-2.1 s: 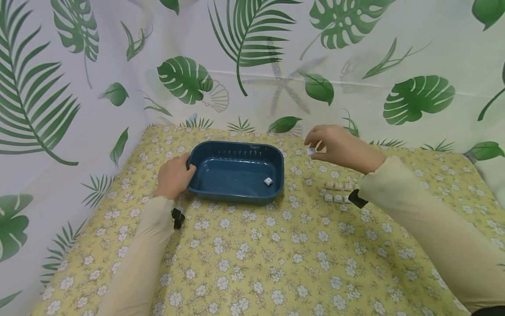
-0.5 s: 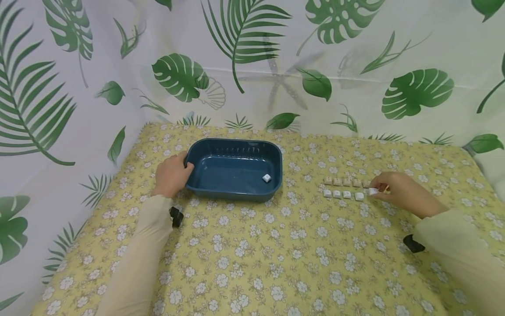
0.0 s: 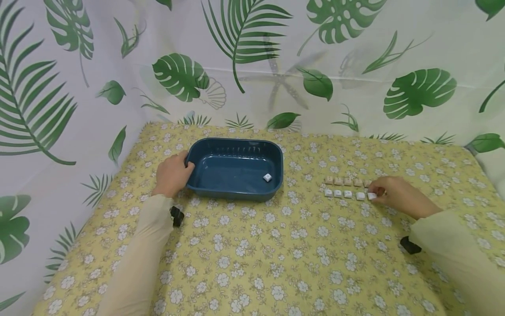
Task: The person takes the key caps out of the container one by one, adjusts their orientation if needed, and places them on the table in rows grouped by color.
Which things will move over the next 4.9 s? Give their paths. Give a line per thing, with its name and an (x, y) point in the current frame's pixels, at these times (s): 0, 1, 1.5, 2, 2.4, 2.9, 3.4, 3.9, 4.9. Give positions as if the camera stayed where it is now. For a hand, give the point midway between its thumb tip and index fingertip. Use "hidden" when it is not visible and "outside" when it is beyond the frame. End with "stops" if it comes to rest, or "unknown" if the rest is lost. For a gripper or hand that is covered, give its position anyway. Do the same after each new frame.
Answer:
right hand: (366, 195) (365, 196) (378, 180) (335, 148) (284, 144) (249, 161) (254, 170) (258, 173) (266, 179)

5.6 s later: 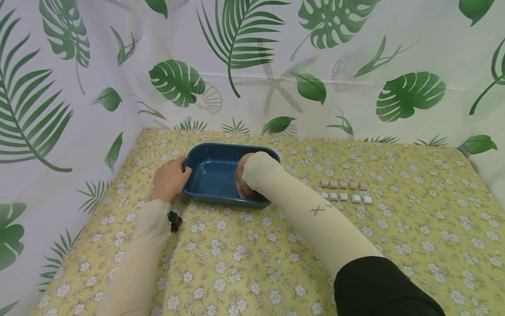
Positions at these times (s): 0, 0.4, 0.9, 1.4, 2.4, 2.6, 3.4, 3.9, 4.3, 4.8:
beige keycap: hidden hidden hidden hidden hidden (232, 174) (234, 174) (230, 156) (244, 159) (272, 164)
white keycap: (262, 181) (262, 181) (237, 185) (213, 189) (222, 193) stops
right hand: (254, 195) (233, 187) (225, 192) (230, 189) (242, 176) (241, 175) (244, 174) (241, 158) (254, 161) (275, 165)

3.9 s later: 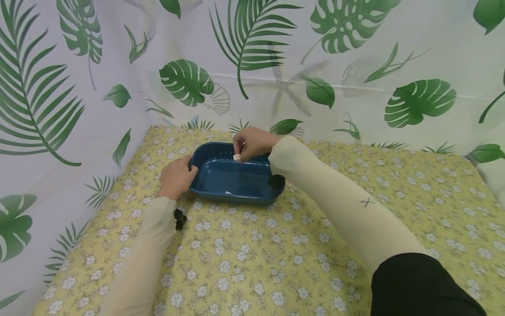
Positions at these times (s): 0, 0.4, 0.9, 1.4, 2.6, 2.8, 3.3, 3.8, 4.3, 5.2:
beige keycap: (237, 157) (251, 161) (279, 166) (306, 170) (356, 170) (364, 172) (381, 186) (381, 192) stops
right hand: (247, 159) (261, 162) (282, 168) (307, 172) (354, 171) (360, 172) (374, 183) (375, 188) (373, 189) (378, 185)

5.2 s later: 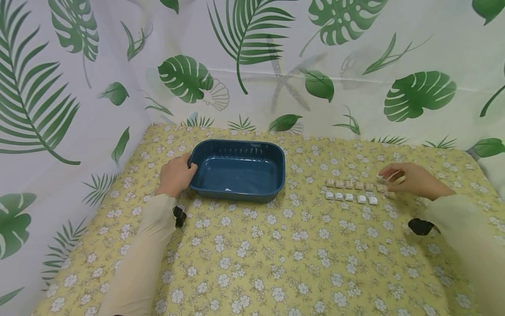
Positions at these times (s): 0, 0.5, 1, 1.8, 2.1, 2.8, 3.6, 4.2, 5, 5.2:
white keycap: (228, 190) (228, 190) (228, 190) (228, 190) (228, 190) (228, 190) (229, 183) (230, 178) (245, 161) (253, 158)
right hand: (379, 180) (355, 145) (274, 149) (261, 185) (265, 188) (252, 188) (232, 187) (241, 178) (252, 165) (258, 161)

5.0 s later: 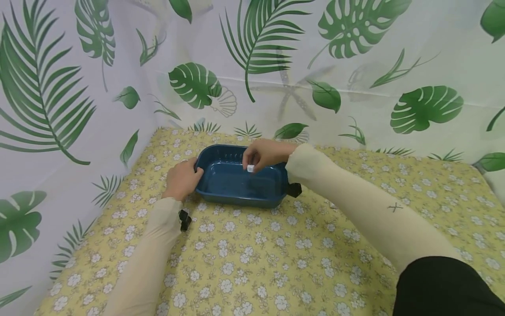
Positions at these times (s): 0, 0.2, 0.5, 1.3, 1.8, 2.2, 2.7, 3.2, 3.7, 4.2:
white keycap: (250, 168) (258, 165) (272, 165) (320, 179) (341, 185) (364, 187) (385, 196) (394, 206) (392, 212) (391, 212)
right hand: (257, 171) (264, 169) (278, 168) (321, 180) (337, 187) (359, 187) (380, 195) (387, 205) (385, 210) (383, 210)

